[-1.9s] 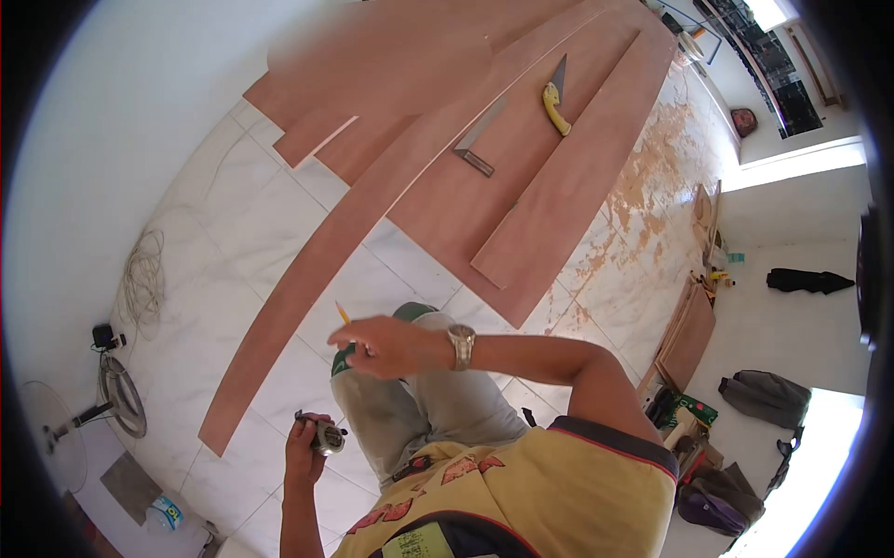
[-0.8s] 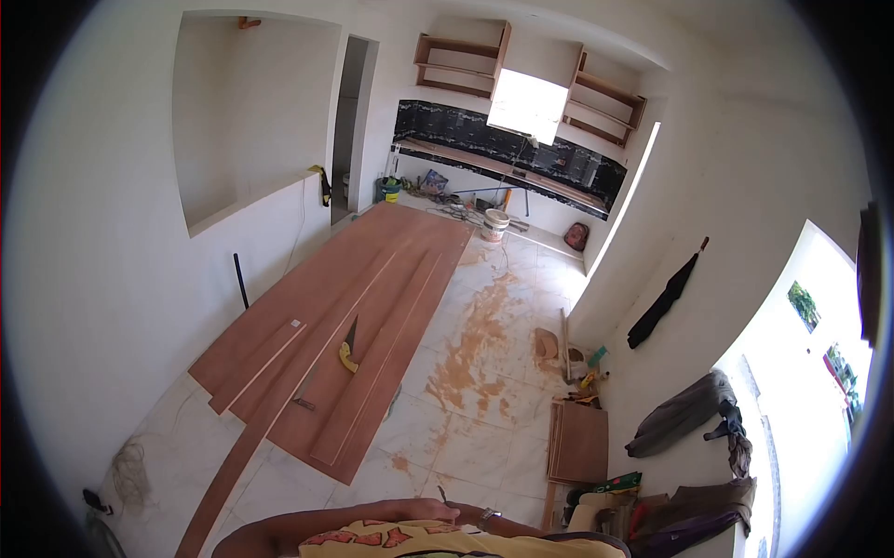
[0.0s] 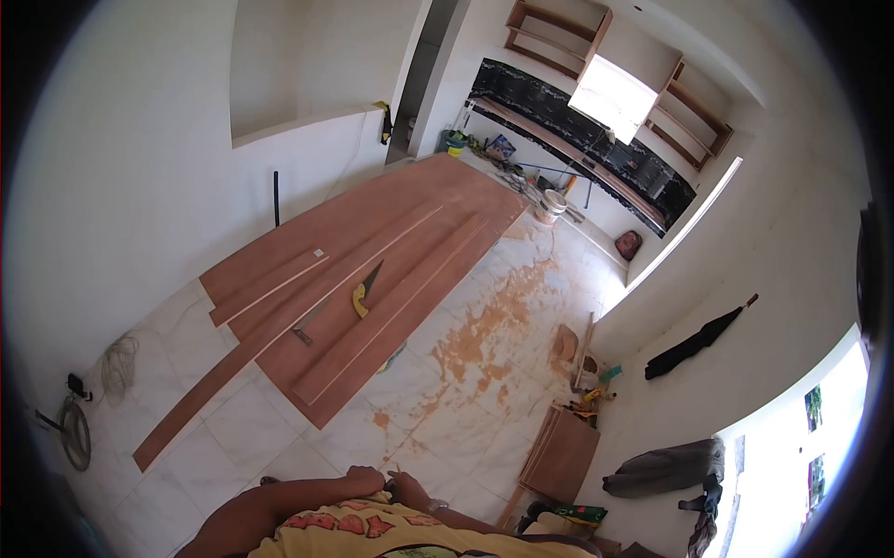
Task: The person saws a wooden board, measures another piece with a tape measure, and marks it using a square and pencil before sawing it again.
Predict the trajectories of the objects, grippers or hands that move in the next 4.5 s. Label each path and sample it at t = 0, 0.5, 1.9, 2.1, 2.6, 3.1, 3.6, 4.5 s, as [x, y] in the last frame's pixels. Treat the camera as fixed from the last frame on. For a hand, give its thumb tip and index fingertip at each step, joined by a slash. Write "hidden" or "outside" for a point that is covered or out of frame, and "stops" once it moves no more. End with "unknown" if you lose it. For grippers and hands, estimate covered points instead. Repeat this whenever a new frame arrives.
tape measure with green blade: [390, 487] [380, 473] [281, 454] [291, 454] hidden hidden hidden hidden
yellow pencil: hidden hidden hidden hidden [320, 381] [319, 338] [301, 334] [269, 352]
metal try square: [299, 328] [299, 328] [299, 328] [299, 328] [299, 328] [299, 328] [289, 331] [263, 344]
left hand: [376, 490]/[373, 488] [371, 476]/[366, 476] [269, 451]/[266, 450] [266, 453]/[263, 451] [240, 389]/[241, 394] [245, 369]/[238, 348] [242, 363]/[233, 347] [246, 332]/[245, 331]
right hand: [387, 490]/[387, 472] [366, 480]/[374, 451] [282, 463]/[293, 436] [296, 467]/[307, 440] [309, 397]/[315, 393] [313, 349]/[315, 346] [290, 349]/[294, 342] [269, 357]/[264, 350]

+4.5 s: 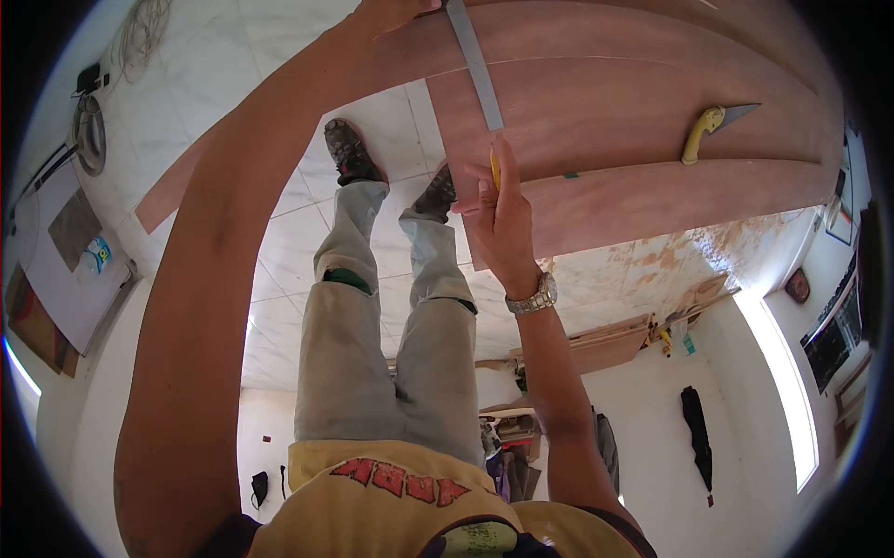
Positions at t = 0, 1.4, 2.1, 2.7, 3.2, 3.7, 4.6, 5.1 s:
yellow pencil: [494, 166] [519, 67] [478, 20] [554, 156] [510, 196] [520, 138] [520, 51] [481, 19]
metal try square: [471, 56] [474, 61] [477, 60] [474, 28] [463, 53] [474, 50] [472, 48] [467, 41]
left hand: [435, 5]/outside [440, 6]/outside [440, 7]/outside outside [451, 95]/[460, 89] [462, 91]/[468, 81] stops
right hand: [486, 182]/[483, 149] [522, 77]/[522, 62] [482, 21]/[478, 13] [562, 165]/[557, 154] [517, 207]/[513, 193] [524, 152]/[522, 137] [527, 59]/[522, 47] [488, 26]/[481, 22]

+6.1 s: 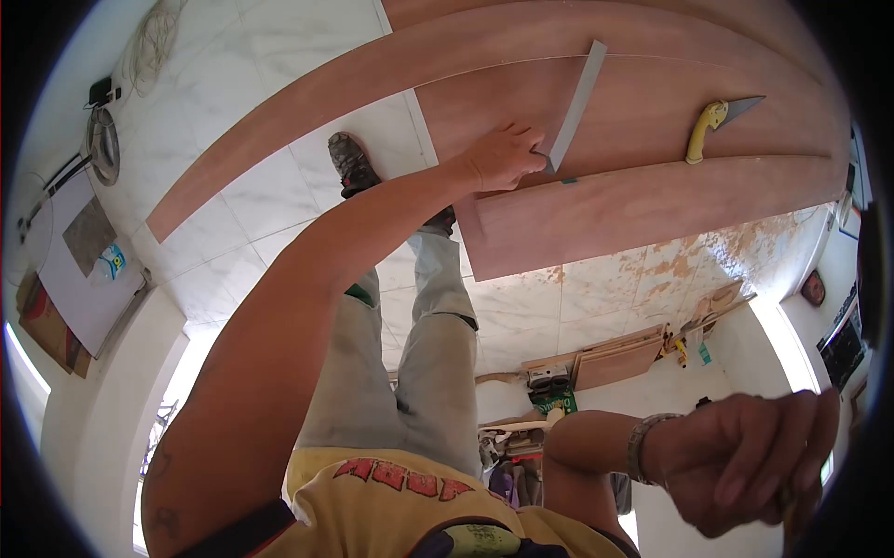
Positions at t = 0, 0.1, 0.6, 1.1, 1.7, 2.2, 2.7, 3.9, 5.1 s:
tape measure with green blade: hidden hidden hidden hidden hidden hidden hidden [364, 231] [380, 51]
metal try square: [568, 128] [586, 131] [588, 139] stops
hand saw with yellow handle: [719, 113] [719, 113] [719, 113] [720, 115] [654, 162] [597, 102] [589, 91] [596, 95] [596, 95]
long narrow plywood strip: [413, 57] [413, 57] [420, 52] [410, 76] [416, 100] [427, 76] [420, 71] stops
left hand: [526, 172]/[533, 171] [547, 170]/[554, 167] [397, 36]/[378, 30] [325, 84]/[320, 89] [355, 103]/[357, 93] [375, 62]/[368, 63] [332, 188]/[338, 179] [320, 217]/[331, 217] [189, 181]/[197, 182]

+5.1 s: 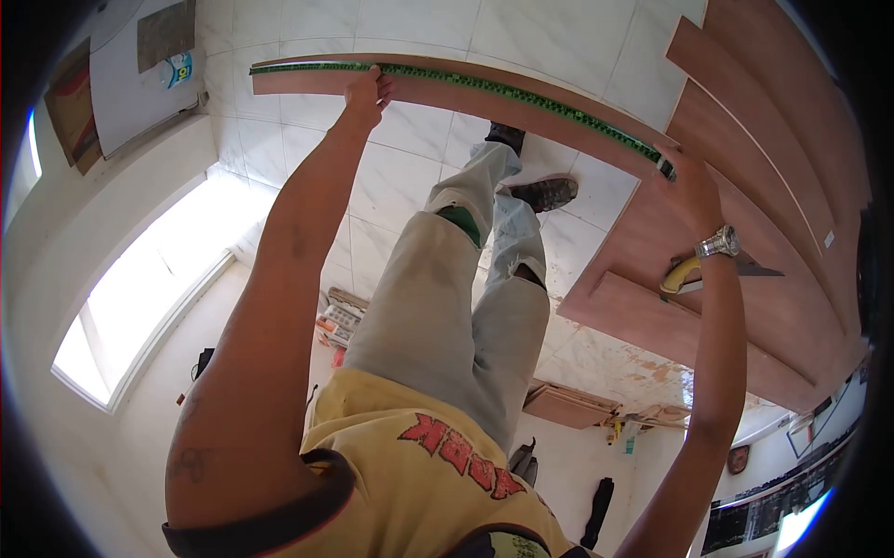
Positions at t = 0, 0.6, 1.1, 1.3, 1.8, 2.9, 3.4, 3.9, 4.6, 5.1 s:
tape measure with green blade: [668, 169] [708, 179] [705, 177] [705, 178] [704, 178] [707, 181] [707, 180] [706, 176] [618, 266] [540, 411]
left hand: [377, 66]/[383, 73] [465, 240]/[456, 209] [463, 236]/[456, 206] [463, 235]/[456, 207] [464, 235]/[456, 206] [412, 65]/[418, 70] [407, 64]/[411, 69] [487, 137]/[490, 147] [416, 67]/[431, 71] [506, 425]/[520, 402]
right hand: [663, 175]/[659, 143] [702, 183]/[703, 162] [701, 189]/[701, 168] [700, 190]/[701, 169] [699, 188]/[702, 165] [704, 193]/[705, 166] [701, 186]/[705, 161] [702, 181]/[703, 167] [604, 277]/[613, 255] [530, 416]/[561, 395]

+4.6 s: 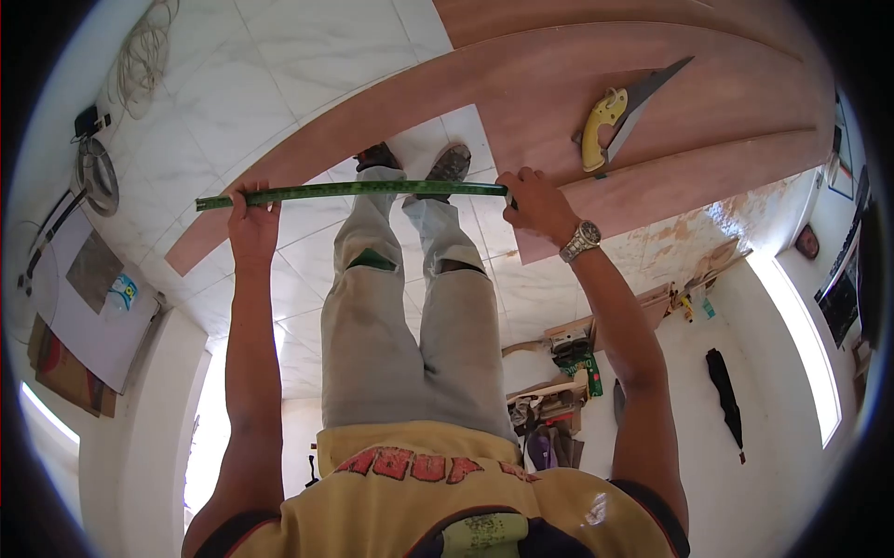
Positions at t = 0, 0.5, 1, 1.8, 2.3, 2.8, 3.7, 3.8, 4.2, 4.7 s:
tape measure with green blade: [508, 193] [547, 368] [520, 456] [477, 466] [560, 404] hidden hidden hidden hidden hidden
hand saw with yellow handle: [616, 105] [616, 105] [616, 105] [616, 105] [616, 105] [616, 105] [561, 156] [507, 160] [478, 165] [490, 180]
long narrow plywood strip: [467, 77] [467, 77] [467, 77] [467, 77] [467, 77] [467, 77] [474, 108] [475, 115] stops
left hand: [234, 191]/[245, 184] [514, 404]/[515, 374] outside/[505, 554] [453, 467]/[454, 459] [554, 435]/[554, 430] [508, 248]/[490, 246] [426, 94]/[423, 106] [428, 97]/[426, 109] [434, 99]/[423, 110] [441, 99]/[434, 106]
right hand: [510, 211]/[503, 185] [540, 378]/[556, 340] [500, 466]/[522, 440] [450, 469]/[499, 452] [523, 392]/[565, 351] [596, 288]/[609, 268] [555, 238]/[570, 204] [522, 231]/[526, 202] [492, 209]/[495, 194] [512, 229]/[511, 216]

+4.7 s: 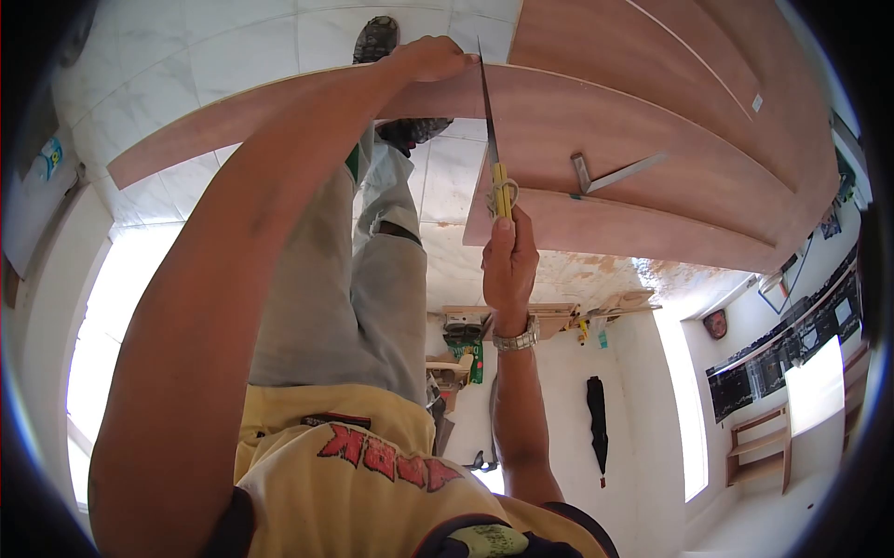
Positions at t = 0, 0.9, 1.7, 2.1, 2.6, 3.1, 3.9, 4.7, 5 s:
hand saw with yellow handle: [496, 162] [495, 174] [486, 62] [497, 174] [494, 191] [492, 199] [485, 35] outside [510, 134]
long narrow plywood strip: [496, 93] [496, 96] [496, 96] [496, 96] [497, 97] [495, 98] [515, 101] [485, 38] [516, 47]
left hand: [478, 59]/[460, 61] [477, 61]/[460, 66] [469, 68]/[453, 68] [462, 67]/[438, 64] [461, 67]/[441, 68] [460, 67]/[439, 70] [459, 68]/[440, 68] [479, 5]/[459, 5] [480, 7]/[459, 5]
right hand: [504, 220]/[501, 205] [495, 225]/[498, 214] [488, 93]/[484, 99] [502, 221]/[504, 202] [497, 226]/[498, 213] [495, 249]/[500, 227] [485, 63]/[489, 68] outside/[516, 7] [511, 187]/[500, 194]

